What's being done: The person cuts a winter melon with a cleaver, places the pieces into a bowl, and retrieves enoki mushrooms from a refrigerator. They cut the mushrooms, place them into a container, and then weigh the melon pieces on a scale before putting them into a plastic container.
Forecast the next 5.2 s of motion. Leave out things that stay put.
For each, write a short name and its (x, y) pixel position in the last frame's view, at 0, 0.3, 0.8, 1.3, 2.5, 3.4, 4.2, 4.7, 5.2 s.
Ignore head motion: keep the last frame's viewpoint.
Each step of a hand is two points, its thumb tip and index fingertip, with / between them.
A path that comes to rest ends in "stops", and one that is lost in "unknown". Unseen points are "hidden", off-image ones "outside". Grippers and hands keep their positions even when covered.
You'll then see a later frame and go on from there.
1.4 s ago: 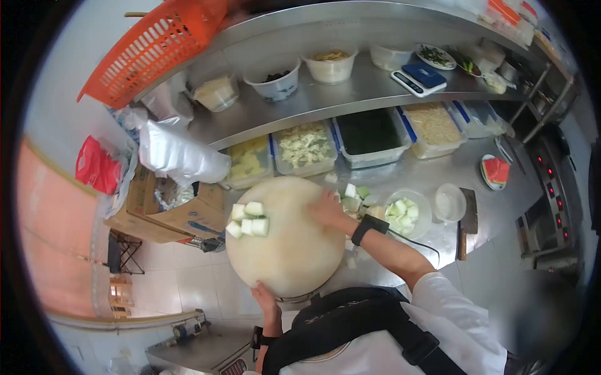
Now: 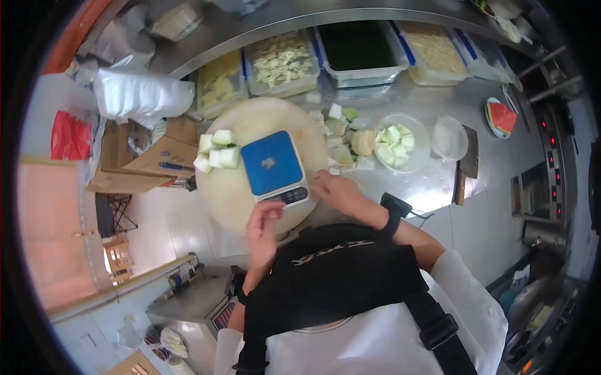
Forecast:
empty translucent plastic container: (450, 138) (450, 138) (450, 138) (450, 138) (450, 138) (450, 138) (450, 138) (450, 138) (460, 112)
stainless steel refrigerator door: hidden hidden hidden hidden (326, 306) hidden (320, 267) (320, 267) hidden
left hand: (269, 211)/(275, 205) (354, 202)/(364, 193) (372, 199)/(371, 186) (357, 242)/(352, 243) (347, 338)/(341, 337) (306, 340)/(302, 341) (364, 319)/(364, 315) (314, 323)/(310, 318) (340, 248)/(339, 241)
right hand: (317, 185)/(320, 180) (435, 167)/(433, 160) (451, 146)/(454, 137) (386, 241)/(383, 237) (356, 222)/(348, 210) (406, 211)/(408, 188) (367, 227)/(357, 222) (460, 151)/(461, 156) (470, 132)/(466, 132)

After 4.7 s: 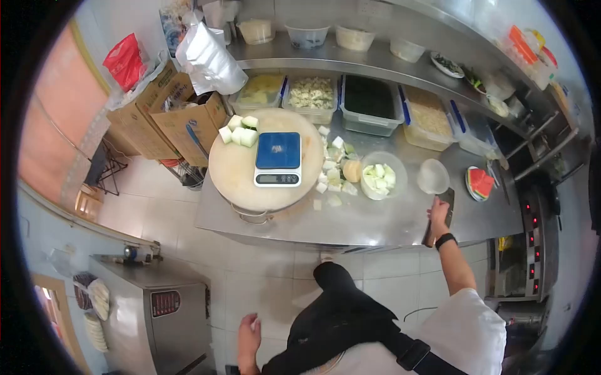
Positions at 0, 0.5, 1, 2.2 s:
empty translucent plastic container: (433, 176) (440, 167) (370, 166) (373, 154)
left hand: (258, 322)/(255, 316) (313, 224)/(313, 220) (359, 173)/(353, 144) (353, 178)/(351, 133)
right hand: (435, 195)/(436, 202) (446, 184)/(443, 184) (390, 174)/(381, 169) (400, 159)/(403, 148)

